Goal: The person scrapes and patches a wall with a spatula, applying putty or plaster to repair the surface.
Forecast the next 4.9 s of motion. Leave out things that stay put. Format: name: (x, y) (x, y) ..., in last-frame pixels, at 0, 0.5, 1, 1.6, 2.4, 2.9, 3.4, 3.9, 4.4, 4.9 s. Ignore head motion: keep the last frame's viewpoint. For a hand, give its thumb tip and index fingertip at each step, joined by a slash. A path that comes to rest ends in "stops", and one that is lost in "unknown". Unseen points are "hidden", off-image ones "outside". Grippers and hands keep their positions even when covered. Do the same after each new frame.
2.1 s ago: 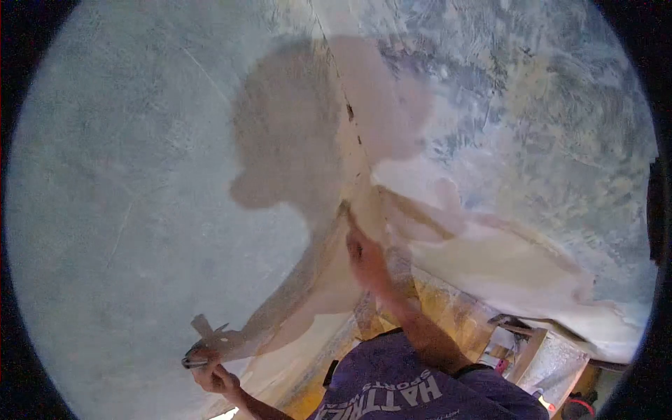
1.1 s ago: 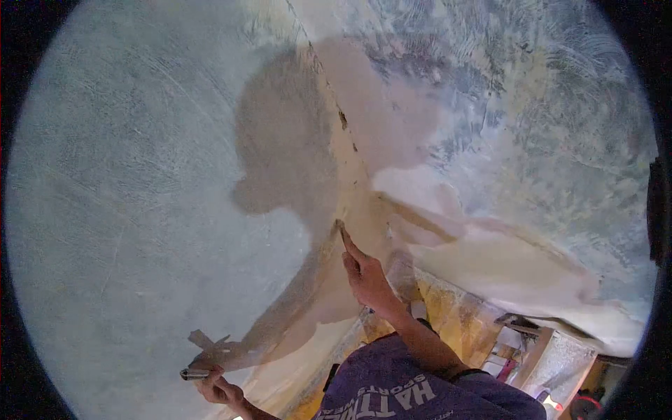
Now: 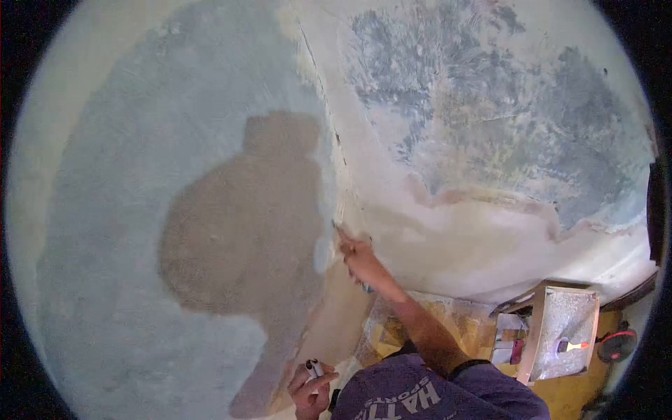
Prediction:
narrow putty knife with mottled dark handle: (348, 244) (382, 300) (396, 310) (356, 246) (354, 239) (358, 235) (355, 260) (365, 250) (362, 238) (361, 243)
wide metal scraper with pale handle: (314, 370) (305, 375) (275, 381) (229, 383) (224, 396) (234, 407) (241, 409) outside (221, 410) (218, 391)
left hand: (324, 375)/(330, 374) (317, 391)/(322, 389) (292, 392)/(298, 388) (251, 388)/(249, 379) (229, 385)/(228, 389) (243, 395)/(243, 388) (255, 407)/(259, 396) (246, 401)/(220, 402) (247, 374)/(207, 394) (250, 363)/(205, 386)
right hand: (343, 241)/(340, 235) (375, 293)/(372, 298) (395, 317)/(392, 312) (354, 258)/(358, 233) (356, 255)/(354, 230) (353, 246)/(355, 224) (354, 273)/(354, 255) (364, 253)/(365, 244) stops

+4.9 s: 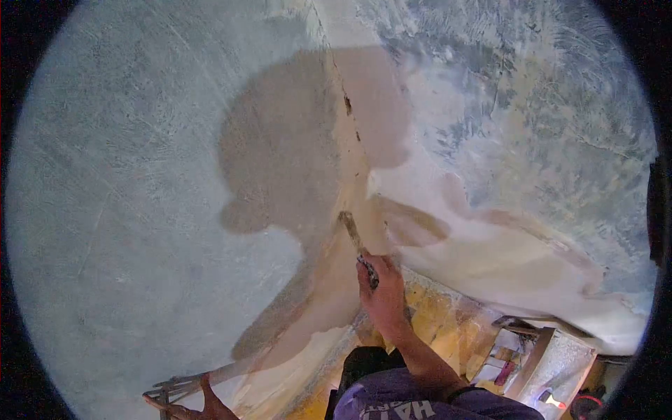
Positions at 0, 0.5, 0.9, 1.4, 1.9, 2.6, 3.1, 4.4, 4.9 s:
narrow putty knife with mottled dark handle: (360, 255) (362, 254) (358, 252) (361, 249) (357, 253) (360, 274) (372, 309) (357, 313) (372, 317)
wide metal scraper with pale handle: (165, 404) (165, 404) (166, 400) (167, 397) (167, 401) (227, 381) (208, 344) (334, 359) (372, 371)
left hand: (204, 375)/(150, 402) (205, 373)/(153, 395) (204, 375)/(154, 398) (207, 375)/(149, 399) (202, 375)/(148, 401) (262, 383)/(253, 375) (226, 363)/(210, 356) (338, 365)/(338, 364) (370, 383)/(365, 367)
right hand: (366, 265)/(368, 255) (365, 264)/(368, 254) (362, 261)/(366, 251) (363, 255)/(365, 246) (359, 263)/(364, 256) (361, 281)/(366, 272) (375, 316)/(375, 310) (355, 329)/(360, 314) (369, 331)/(377, 317)

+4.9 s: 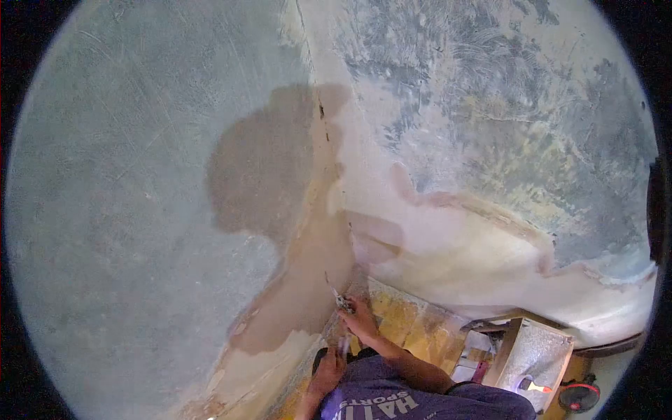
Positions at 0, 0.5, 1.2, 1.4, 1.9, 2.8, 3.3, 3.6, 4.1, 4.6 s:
narrow putty knife with mottled dark handle: (339, 298) (331, 320) (392, 335) (435, 299) (460, 238) (466, 237) (437, 231) (461, 235) (443, 235) (478, 249)
wide metal scraper with pale handle: (342, 348) (334, 365) (323, 387) (334, 391) (364, 383) (321, 366) (314, 364) (315, 368) (306, 361) (289, 370)
left hand: (342, 361)/(335, 344) (332, 375)/(329, 359) (324, 390)/(326, 380) (327, 392)/(326, 385) (352, 388)/(354, 382) (323, 373)/(319, 371) (315, 371)/(310, 364) (309, 372)/(293, 358) (297, 369)/(276, 351) (280, 373)/(267, 359)
right hand: (337, 311)/(343, 300) (324, 329)/(333, 315) (385, 340)/(395, 330) (433, 310)/(438, 300) (461, 252)/(464, 241) (462, 245)/(464, 237) (443, 242)/(446, 233) (461, 246)/(464, 236) (450, 243)/(451, 237) (475, 256)/(479, 246)

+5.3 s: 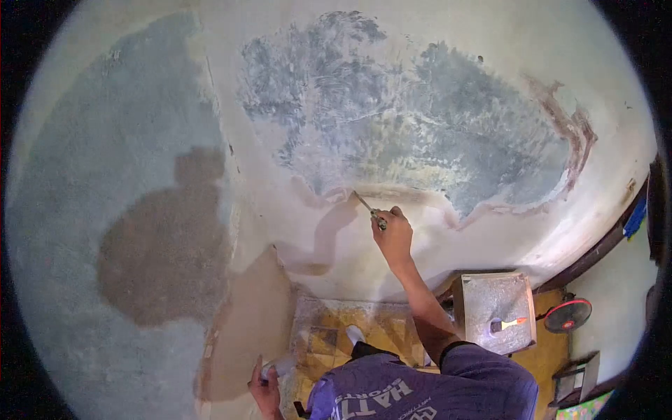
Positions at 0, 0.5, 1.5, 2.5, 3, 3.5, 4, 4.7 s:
narrow putty knife with mottled dark handle: (375, 213) (369, 208) (352, 215) (333, 218) (358, 210) (353, 219) (361, 211) (365, 213)
wide metal scraper with pale handle: (277, 369) (288, 370) (276, 382) (276, 372) (269, 367) (266, 354) (261, 350) (270, 376)
left hand: (272, 371)/(260, 359) (280, 373)/(277, 366) (271, 388)/(260, 388) (272, 387)/(271, 384) (272, 388)/(275, 385) (261, 367)/(266, 363) (254, 357)/(264, 352) (252, 373)/(262, 369)
right hand: (377, 221)/(378, 215) (370, 215)/(371, 211) (356, 220)/(360, 220) (338, 218)/(343, 215) (355, 216)/(360, 213) (356, 221)/(362, 219) (359, 218)/(362, 214) (365, 219)/(369, 215)

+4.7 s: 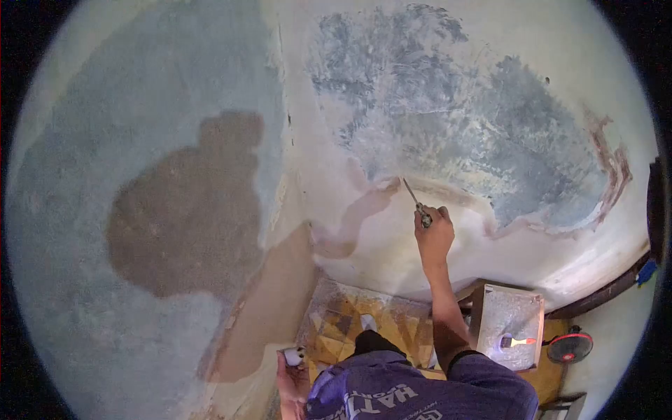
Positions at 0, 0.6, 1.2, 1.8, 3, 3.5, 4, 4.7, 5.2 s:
narrow putty knife with mottled dark handle: (420, 207) (416, 215) (412, 196) (414, 202) (380, 220) (343, 225) (338, 212) (339, 222) (380, 266)
wide metal scraper with pale handle: (293, 356) (308, 348) (320, 335) (331, 318) (329, 311) (309, 323) (300, 335) (279, 347) (279, 343)
left hand: (276, 351)/(286, 348) (296, 353)/(301, 346) (315, 345)/(315, 346) (327, 328)/(326, 326) (322, 320)/(324, 316) (302, 333)/(304, 330) (290, 344)/(294, 339) (271, 356)/(278, 355) (272, 353)/(277, 349)
right hand: (419, 212)/(423, 209) (420, 222)/(428, 212) (400, 203)/(408, 203) (418, 210)/(402, 204) (373, 228)/(378, 220) (322, 247)/(336, 231) (316, 231)/(330, 221) (315, 234)/(331, 228) (371, 273)/(376, 270)

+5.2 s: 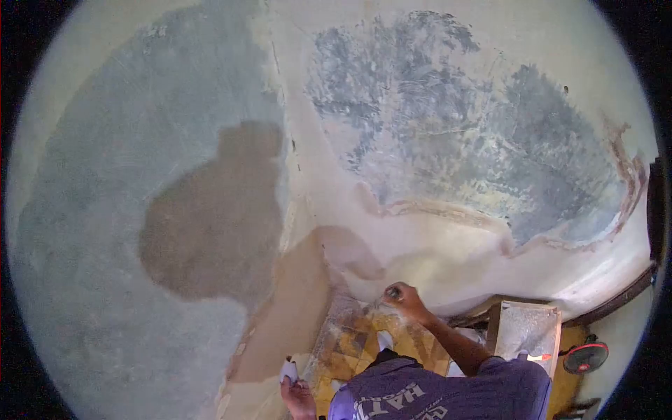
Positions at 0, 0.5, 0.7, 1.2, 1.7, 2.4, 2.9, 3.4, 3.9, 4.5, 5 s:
narrow putty knife with mottled dark handle: (393, 293) (400, 317) (402, 290) (413, 250) (394, 236) (391, 226) (388, 225) (361, 285) (350, 239) (345, 239) (338, 244)
wide metal scraper with pale handle: (289, 371) (330, 361) (316, 357) (307, 352) (305, 348) (322, 337) (322, 339) (324, 352) (306, 359) (309, 365) (299, 370)
left hand: (281, 380)/(287, 376) (325, 366)/(327, 359) (309, 360)/(312, 353) (304, 359)/(301, 352) (297, 356)/(301, 349) (315, 345)/(320, 340) (320, 346)/(317, 341) (322, 357)/(316, 353) (304, 364)/(302, 357) (306, 369)/(303, 364) (294, 375)/(292, 370)
right hand: (384, 300)/(389, 296) (394, 326)/(393, 319) (402, 302)/(409, 296) (410, 254)/(416, 252) (383, 264)/(385, 255) (384, 262)/(388, 255) (369, 257)/(381, 249) (359, 289)/(356, 279) (325, 266)/(337, 257) (332, 261)/(333, 255) (326, 263)/(325, 258)

